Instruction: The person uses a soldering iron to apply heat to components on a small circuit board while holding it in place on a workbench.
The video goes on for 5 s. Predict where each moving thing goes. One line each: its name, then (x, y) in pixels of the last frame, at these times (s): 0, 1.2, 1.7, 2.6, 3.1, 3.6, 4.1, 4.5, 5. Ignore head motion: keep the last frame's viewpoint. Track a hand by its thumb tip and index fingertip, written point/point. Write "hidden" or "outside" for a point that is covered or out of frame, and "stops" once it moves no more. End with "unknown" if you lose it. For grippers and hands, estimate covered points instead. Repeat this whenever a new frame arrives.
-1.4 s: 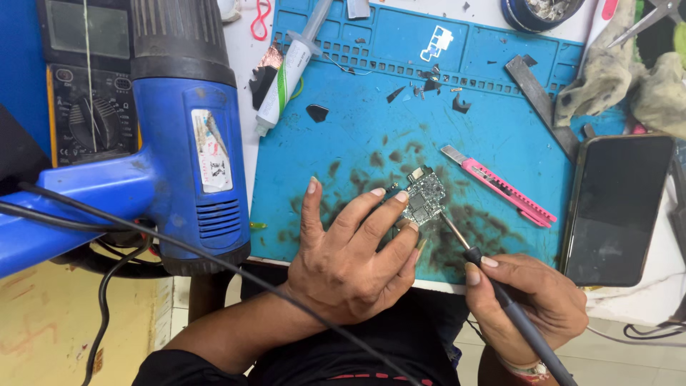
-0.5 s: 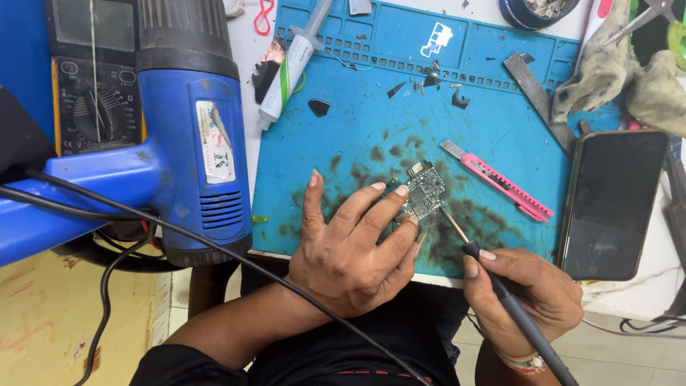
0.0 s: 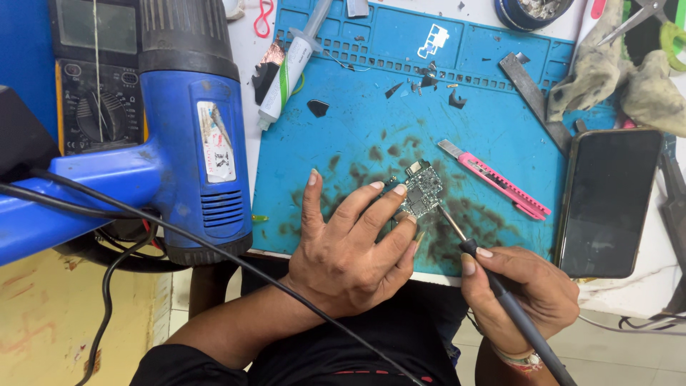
soldering iron with dark grey handle: (505, 299) (507, 313) (498, 301) stops
right hand: (471, 252)/(486, 248) (475, 271)/(482, 268) (466, 257)/(480, 249) stops

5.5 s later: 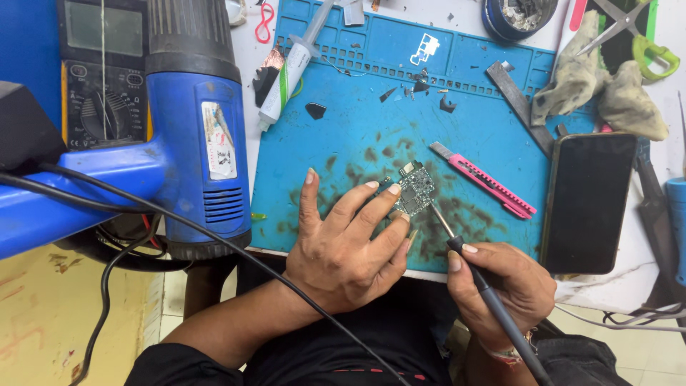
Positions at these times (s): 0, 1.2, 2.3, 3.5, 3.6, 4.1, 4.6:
soldering iron with dark grey handle: (488, 295) (484, 299) (497, 285) (495, 281) stops
right hand: (454, 253)/(469, 244) (451, 257)/(463, 249) (458, 243)/(473, 236) stops

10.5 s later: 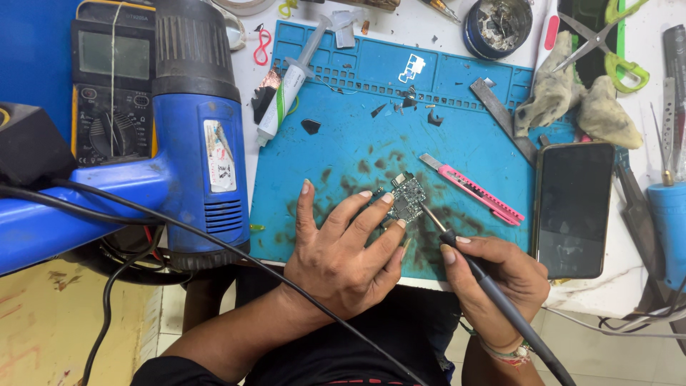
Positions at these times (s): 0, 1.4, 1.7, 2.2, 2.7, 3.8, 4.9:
left hand: (402, 251)/(397, 225) (401, 251)/(396, 225) (401, 251)/(396, 225) (401, 251)/(396, 225) (401, 251)/(396, 225) (401, 252)/(397, 225) (387, 243)/(386, 192)

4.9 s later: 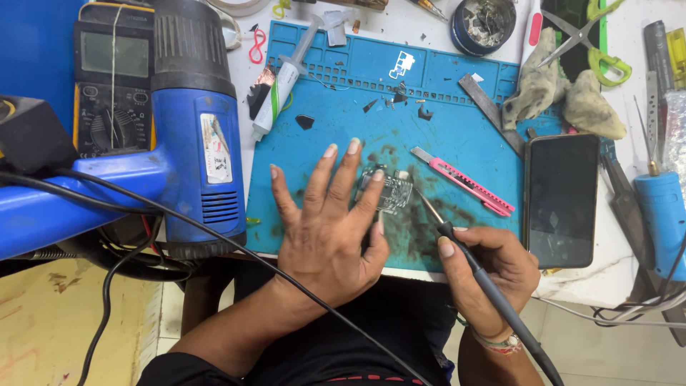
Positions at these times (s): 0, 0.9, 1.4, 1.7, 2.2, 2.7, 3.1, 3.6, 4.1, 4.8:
soldering iron with dark grey handle: (482, 279) (471, 284) (469, 282) (468, 282) (469, 280) (470, 280) (472, 279) stops
left hand: (380, 230)/(377, 181) (389, 234)/(385, 214) stops
right hand: (448, 242)/(460, 232) (435, 250)/(443, 242) (435, 249)/(443, 243) (434, 248)/(443, 243) (435, 247)/(444, 241) (437, 247)/(445, 241) (437, 246)/(448, 240) (441, 242)/(452, 235) stops

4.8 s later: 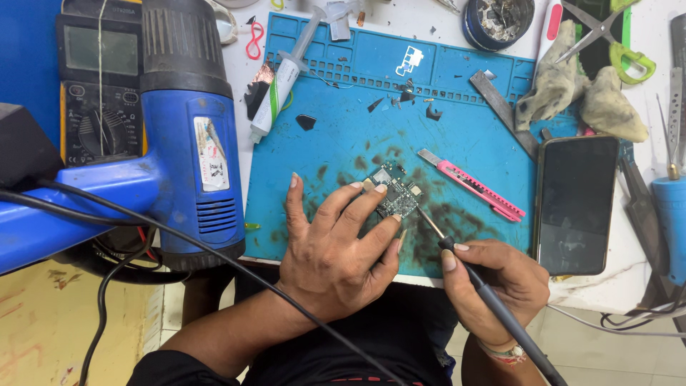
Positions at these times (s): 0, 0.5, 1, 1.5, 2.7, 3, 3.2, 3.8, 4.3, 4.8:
right hand: (451, 253)/(462, 247) (450, 253)/(461, 246) (449, 253)/(461, 247) (447, 255)/(459, 249) (442, 259)/(451, 253) stops

